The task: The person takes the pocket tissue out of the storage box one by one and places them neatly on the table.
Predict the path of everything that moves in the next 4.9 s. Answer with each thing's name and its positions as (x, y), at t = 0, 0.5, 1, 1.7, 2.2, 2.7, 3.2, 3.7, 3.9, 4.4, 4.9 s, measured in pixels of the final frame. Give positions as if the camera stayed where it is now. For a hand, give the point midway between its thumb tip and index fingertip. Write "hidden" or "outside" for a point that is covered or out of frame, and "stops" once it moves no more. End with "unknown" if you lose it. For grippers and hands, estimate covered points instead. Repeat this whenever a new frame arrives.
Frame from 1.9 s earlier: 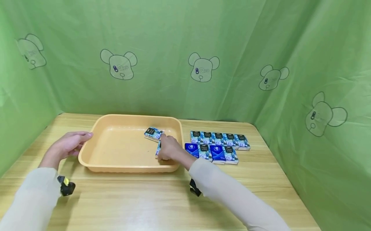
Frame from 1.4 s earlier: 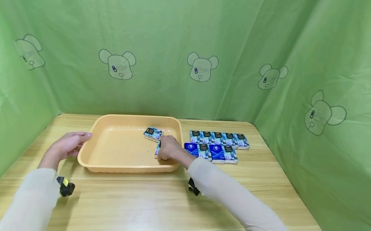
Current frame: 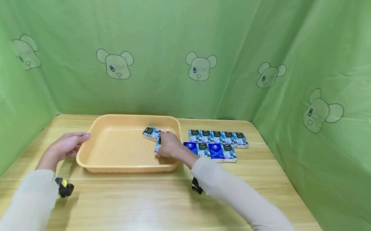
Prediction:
blue floral pocket tissue pack with black label: (160, 146) (164, 134) (185, 127) (216, 132) (231, 138) (239, 146) (240, 150) stops
right hand: (170, 146) (174, 135) (193, 128) (223, 133) (240, 136) (248, 145) (248, 148) stops

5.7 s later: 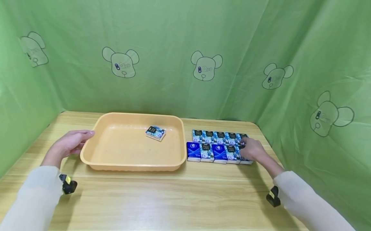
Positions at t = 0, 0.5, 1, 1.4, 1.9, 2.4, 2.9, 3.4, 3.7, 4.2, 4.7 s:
right hand: (250, 146) (244, 140) (230, 135) (215, 129) (195, 125) (178, 131) (170, 138) (163, 138) (162, 138) (163, 140) (166, 144)

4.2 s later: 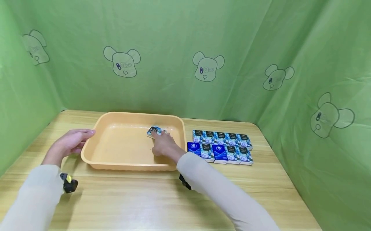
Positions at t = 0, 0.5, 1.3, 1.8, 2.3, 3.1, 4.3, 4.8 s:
blue floral pocket tissue pack with black label: (157, 133) (159, 135) (164, 142) (163, 143) (164, 144) (164, 146) (163, 146) (164, 142)
right hand: (163, 140) (167, 143) (171, 152) (175, 143) (175, 146) (172, 144) (173, 146) (173, 142)

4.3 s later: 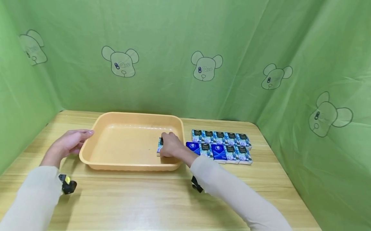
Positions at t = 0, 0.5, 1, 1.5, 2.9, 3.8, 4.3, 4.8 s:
blue floral pocket tissue pack with black label: (162, 146) (163, 142) (171, 132) (185, 126) (237, 136) (254, 150) (255, 152) (255, 153)
right hand: (172, 145) (172, 142) (180, 132) (195, 126) (246, 135) (264, 148) stops

